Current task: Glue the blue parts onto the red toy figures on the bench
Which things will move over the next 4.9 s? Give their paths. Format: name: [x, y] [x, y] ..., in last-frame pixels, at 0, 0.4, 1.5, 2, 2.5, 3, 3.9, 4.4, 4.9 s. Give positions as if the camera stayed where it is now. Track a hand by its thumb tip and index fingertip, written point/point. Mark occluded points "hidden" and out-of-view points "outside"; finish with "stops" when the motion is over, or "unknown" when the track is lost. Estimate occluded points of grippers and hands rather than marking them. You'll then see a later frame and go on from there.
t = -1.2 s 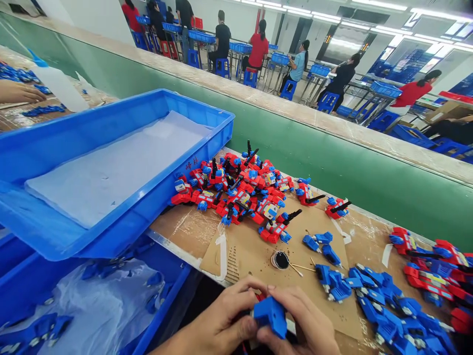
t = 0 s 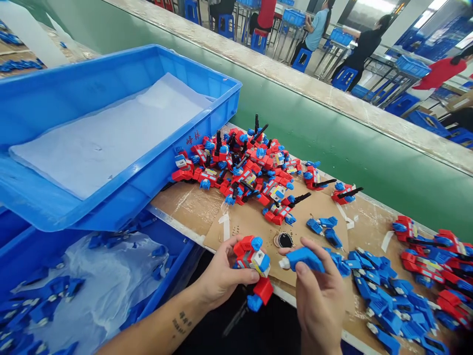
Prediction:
red toy robot figure: [253, 266] [255, 269] outside hidden hidden hidden hidden hidden hidden
blue toy leg part: [303, 260] [287, 266] hidden hidden hidden hidden hidden hidden hidden
red toy robot figure: [343, 192] [343, 192] [343, 192] [343, 192] [342, 193] [340, 194] [238, 247] stops
blue toy leg part: hidden hidden hidden hidden hidden [407, 255] [298, 241] [295, 234] [313, 241]
right hand: [299, 263]/[304, 243] [278, 272]/[288, 251] outside outside [375, 254]/[373, 249] [408, 257]/[396, 246] [294, 244]/[291, 237] [292, 238]/[297, 229] [300, 241]/[305, 231]

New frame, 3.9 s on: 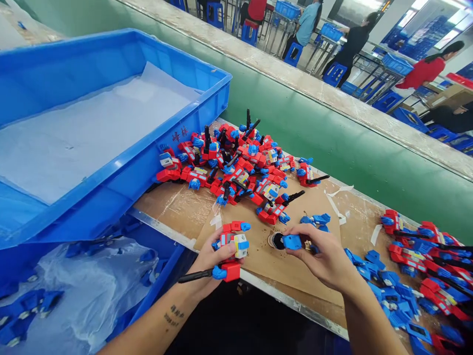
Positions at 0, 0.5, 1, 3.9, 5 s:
blue toy leg part: [292, 242] [289, 234] [308, 241] hidden hidden
red toy robot figure: [306, 175] [306, 175] [306, 175] [306, 173] [224, 259]
left hand: [239, 244]/[242, 230] [236, 242]/[242, 225] [234, 245]/[241, 226] [327, 177]/[326, 172] [266, 278]/[246, 230]
right hand: [288, 244]/[285, 237] [286, 238]/[291, 229] [294, 241]/[299, 230] outside [413, 271]/[414, 251]

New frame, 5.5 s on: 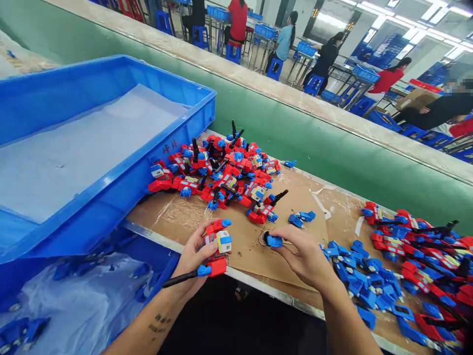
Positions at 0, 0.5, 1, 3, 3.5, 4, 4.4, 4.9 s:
red toy robot figure: [217, 248] [216, 250] [247, 261] hidden hidden hidden hidden hidden
blue toy leg part: [274, 241] [293, 231] [286, 262] hidden hidden hidden hidden hidden
blue toy leg part: hidden hidden hidden hidden hidden hidden [441, 279] [366, 299]
left hand: [220, 242]/[218, 222] [218, 244]/[221, 223] [253, 255]/[252, 231] unknown
right hand: [277, 244]/[271, 236] [287, 237]/[294, 224] [280, 271]/[285, 248] unknown

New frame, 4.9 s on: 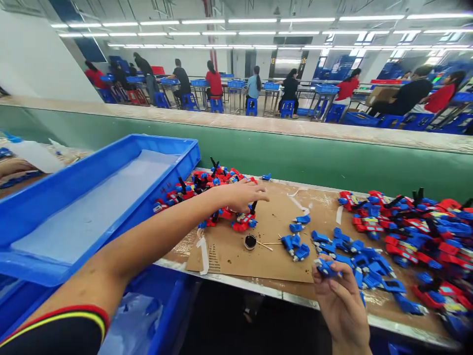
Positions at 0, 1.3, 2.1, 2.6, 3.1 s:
red toy robot figure: [244, 222] [206, 242] [215, 249] [214, 260] [232, 262]
blue toy leg part: [325, 267] [264, 238] [256, 228] [259, 235] [244, 249]
left hand: [247, 211]/[267, 205] [190, 243]/[206, 237] [212, 241]/[201, 221] [202, 243]/[207, 238] [218, 247]/[222, 243]
right hand: [331, 280]/[334, 272] [261, 243]/[260, 230] [253, 233]/[255, 222] [260, 237]/[262, 226] [242, 254]/[243, 237]

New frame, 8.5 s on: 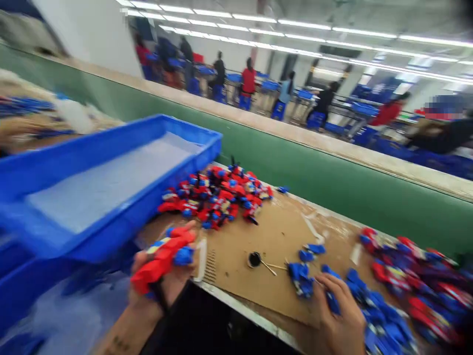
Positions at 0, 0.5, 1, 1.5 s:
red toy robot figure: hidden [192, 266] [208, 267] [209, 269]
blue toy leg part: hidden [296, 271] [289, 258] [264, 255]
right hand: [313, 285]/[313, 274] [299, 277]/[293, 260] [292, 264]/[295, 251] [260, 259]/[258, 249]

